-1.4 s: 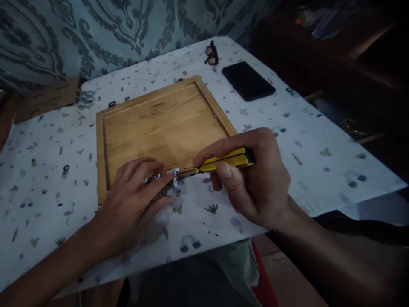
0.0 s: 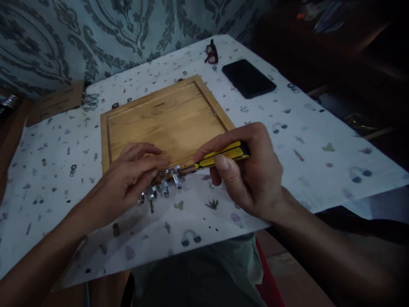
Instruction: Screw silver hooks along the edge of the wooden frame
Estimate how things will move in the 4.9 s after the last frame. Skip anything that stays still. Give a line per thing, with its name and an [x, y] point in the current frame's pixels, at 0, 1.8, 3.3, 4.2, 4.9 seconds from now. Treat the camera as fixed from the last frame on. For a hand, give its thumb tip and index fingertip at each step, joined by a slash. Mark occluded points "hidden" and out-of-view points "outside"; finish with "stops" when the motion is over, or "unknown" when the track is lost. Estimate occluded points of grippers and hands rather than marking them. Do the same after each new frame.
left hand: [154, 169]/[170, 164] [87, 118]/[81, 114] [164, 163]/[160, 161] [173, 167]/[175, 172] [175, 169]/[173, 172]

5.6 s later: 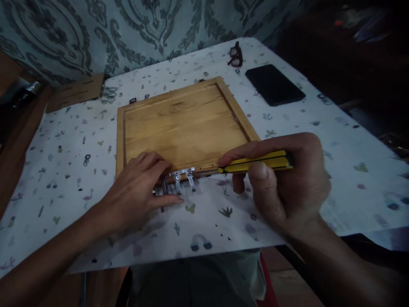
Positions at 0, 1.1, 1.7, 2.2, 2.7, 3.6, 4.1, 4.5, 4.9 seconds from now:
yellow and black screwdriver: [246, 165] [243, 166] [244, 165] [244, 165] [255, 167] [220, 164] [207, 159] [203, 156] [195, 158]
left hand: [184, 196]/[172, 171] [182, 193]/[173, 175] [196, 196]/[183, 175] [196, 191]/[186, 177] [193, 189]/[185, 177] [195, 189]/[184, 179] [194, 188]/[184, 178] [195, 189]/[184, 179] [196, 191]/[185, 182]
right hand: [239, 168]/[245, 153] [240, 165]/[246, 155] [241, 168]/[246, 155] [240, 168]/[247, 154] [255, 170]/[270, 150] [223, 165]/[227, 155] [220, 159]/[204, 142] [203, 147]/[210, 147] [200, 154]/[194, 132]

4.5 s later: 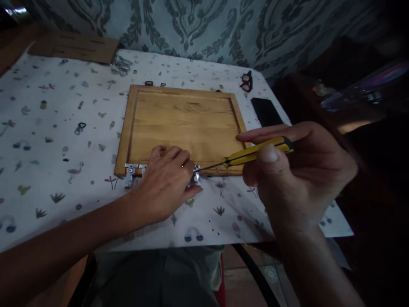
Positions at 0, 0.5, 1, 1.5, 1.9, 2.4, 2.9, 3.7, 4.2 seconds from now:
yellow and black screwdriver: [248, 154] [239, 154] [238, 155] [243, 156] [258, 151] [246, 153] [239, 152] stops
right hand: [254, 146]/[257, 148] [246, 152]/[253, 130] [241, 156]/[243, 132] [237, 159]/[240, 142] [263, 145]/[263, 140] [244, 146]/[250, 144] [238, 155]/[241, 127] [220, 158]/[239, 151] [218, 156]/[235, 148]

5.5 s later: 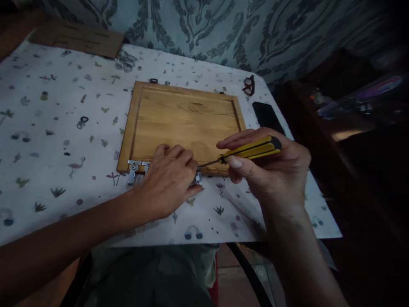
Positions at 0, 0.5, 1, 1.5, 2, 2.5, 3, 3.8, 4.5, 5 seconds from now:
yellow and black screwdriver: [243, 153] [242, 153] [254, 151] [251, 156] [251, 153] [250, 158] [245, 152] [246, 154] [237, 152] [238, 155]
right hand: [222, 158]/[231, 150] [215, 159]/[227, 153] [239, 150]/[240, 147] [233, 156]/[234, 154] [238, 153]/[237, 149] [228, 162]/[239, 151] [227, 160]/[236, 147] [221, 163]/[230, 156] [215, 164]/[221, 155] [207, 165]/[228, 162]

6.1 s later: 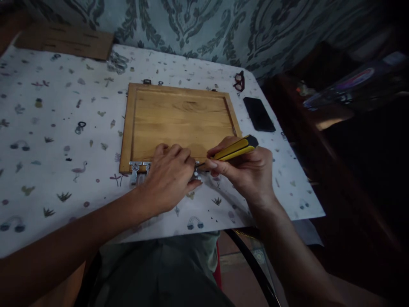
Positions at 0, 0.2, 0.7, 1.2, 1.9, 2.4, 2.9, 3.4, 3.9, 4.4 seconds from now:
yellow and black screwdriver: [228, 153] [228, 152] [233, 154] [221, 162] [213, 162] [216, 162] [185, 126] [176, 171] [187, 174] [186, 175]
left hand: [198, 179]/[189, 167] [198, 179]/[189, 168] [197, 178]/[188, 167] [197, 179]/[190, 167] [196, 180]/[190, 167] [239, 163]/[217, 160] [204, 86]/[194, 102] [187, 177]/[180, 166] [195, 177]/[183, 170] [192, 177]/[183, 171]
right hand: [201, 164]/[210, 158] [200, 164]/[209, 160] [224, 154]/[221, 169] [213, 161]/[207, 171] [204, 166]/[212, 178] [206, 168]/[212, 177] [205, 172]/[203, 173] [205, 173]/[204, 175] [205, 175]/[205, 177] [214, 177]/[202, 167]

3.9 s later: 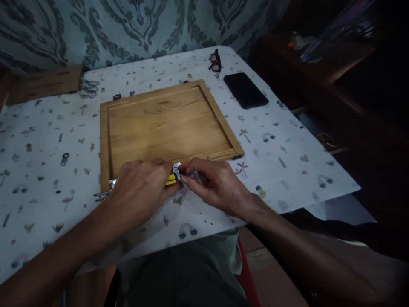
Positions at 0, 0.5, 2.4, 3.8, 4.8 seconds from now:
yellow and black screwdriver: [170, 180] [168, 181] [151, 137] hidden [177, 146]
left hand: [178, 181]/[166, 177] [175, 181]/[166, 177] [120, 40]/[173, 110] unknown
right hand: [180, 179]/[184, 180] [193, 177]/[182, 168] stops

